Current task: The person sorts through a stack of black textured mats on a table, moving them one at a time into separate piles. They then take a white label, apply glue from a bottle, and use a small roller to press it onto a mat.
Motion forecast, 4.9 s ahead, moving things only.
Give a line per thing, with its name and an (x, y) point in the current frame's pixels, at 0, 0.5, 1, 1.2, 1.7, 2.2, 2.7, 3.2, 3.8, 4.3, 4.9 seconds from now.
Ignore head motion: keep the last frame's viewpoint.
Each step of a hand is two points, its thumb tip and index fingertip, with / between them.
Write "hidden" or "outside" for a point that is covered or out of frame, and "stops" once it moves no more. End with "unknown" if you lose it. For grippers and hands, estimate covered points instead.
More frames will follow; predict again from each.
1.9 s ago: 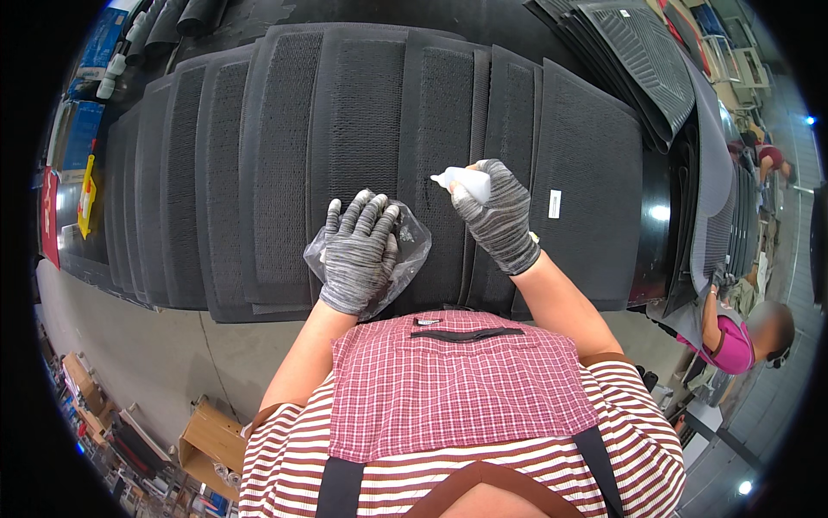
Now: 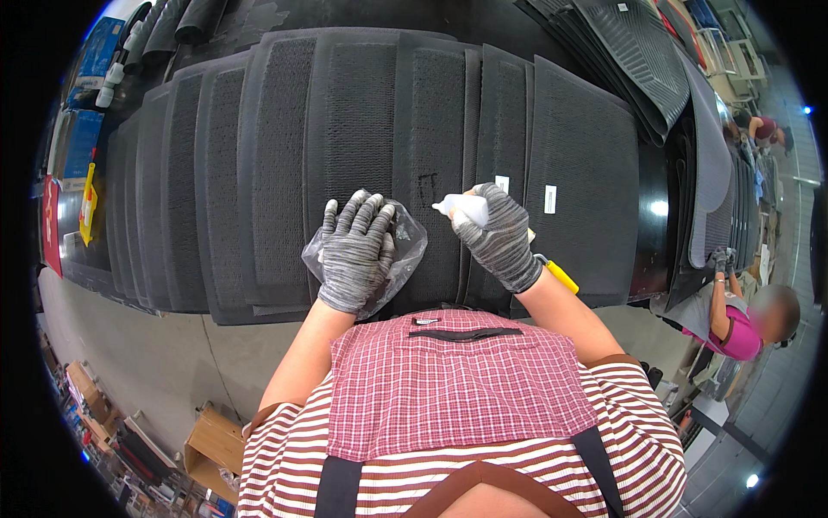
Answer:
white glue bottle: (464, 208) (459, 198) (458, 182) (461, 195) (497, 258) (499, 261) stops
clear plastic bag of labels: (382, 254) (382, 254) (383, 252) (388, 253) (374, 248) (409, 266) (402, 256) (399, 254) (396, 257) (396, 260) (402, 275)
left hand: (386, 236)/(387, 208) (386, 236)/(388, 207) (388, 239)/(390, 211) (374, 245)/(383, 216) (385, 262)/(358, 240) (368, 261)/(369, 248) (363, 249)/(358, 236) (359, 249)/(356, 239) (357, 252)/(355, 244) (352, 252)/(347, 230) (367, 262)/(373, 244)
right hand: (453, 215)/(465, 194) (448, 206)/(462, 184) (448, 188)/(463, 168) (450, 198)/(464, 179) (512, 260)/(506, 253) (458, 261)/(440, 254) (424, 255)/(420, 256) (407, 260)/(409, 252) (413, 256)/(417, 250) (425, 254)/(420, 246) (463, 249)/(454, 242)

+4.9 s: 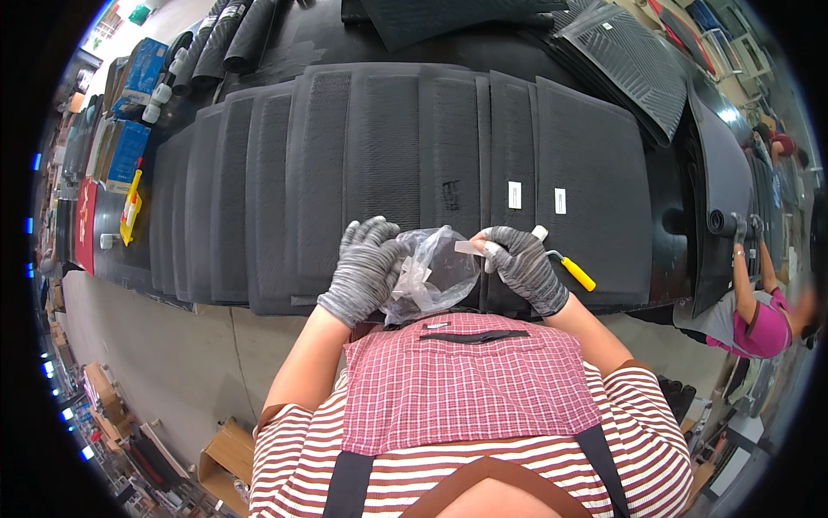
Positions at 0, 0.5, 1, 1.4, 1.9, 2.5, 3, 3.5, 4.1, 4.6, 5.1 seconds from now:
small white label: (470, 247) (462, 213) (463, 218) (452, 209) (451, 203) (450, 197) stops
small roller with yellow handle: (561, 259) (561, 259) (561, 259) (561, 259) (561, 259) (561, 259) (568, 255) (478, 236) (467, 205) (480, 240) (482, 260)
left hand: (397, 261)/(403, 245) (448, 216)/(447, 222) (446, 252)/(444, 246) (448, 249)/(445, 238) (445, 239)/(446, 218) (442, 231)/(447, 214) (434, 265)/(436, 243) (435, 263)/(437, 243) (438, 263)/(438, 242) (435, 263)/(436, 244) (430, 265)/(432, 247)
right hand: (482, 246)/(474, 242) (495, 206)/(483, 195) (469, 213)/(471, 211) (456, 201)/(458, 200) (456, 196)/(457, 192) (503, 184)/(508, 174) (570, 271)/(579, 259) (490, 261)/(487, 236) (479, 225)/(478, 202) (493, 265)/(489, 239) (494, 275)/(491, 249)

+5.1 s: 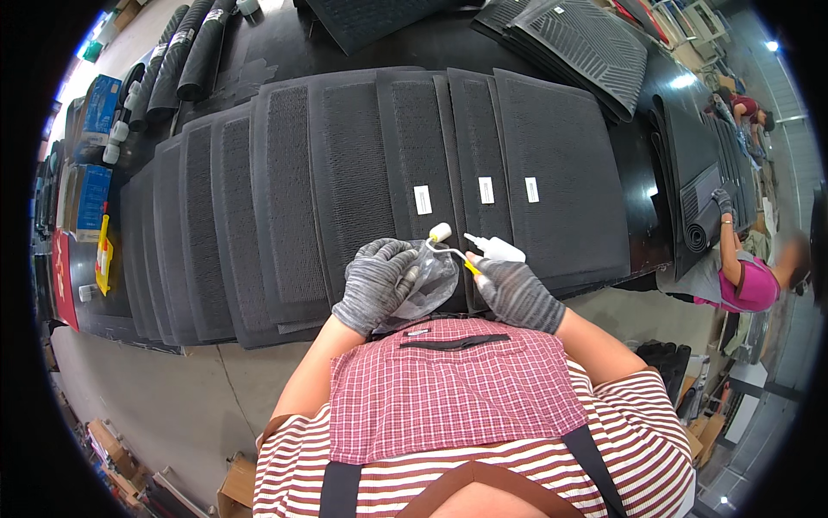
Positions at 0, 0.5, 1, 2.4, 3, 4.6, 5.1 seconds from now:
white glue bottle: (499, 250) (499, 250) (496, 256) (352, 198) (347, 202) (360, 207) (361, 211)
clear plastic bag of labels: (423, 278) (414, 279) (435, 253) (434, 262) stops
small roller with yellow handle: (463, 259) (492, 175) (519, 209) stops
left hand: (411, 271)/(410, 253) (378, 264)/(378, 249) (394, 242)/(391, 237) (345, 259)/(337, 235) (345, 258)/(337, 236) unknown
right hand: (477, 272)/(470, 247) (504, 201)/(509, 180) (490, 264)/(500, 240) (369, 203)/(379, 185) (365, 210)/(372, 194) (376, 215)/(385, 202) (378, 219)/(386, 206)

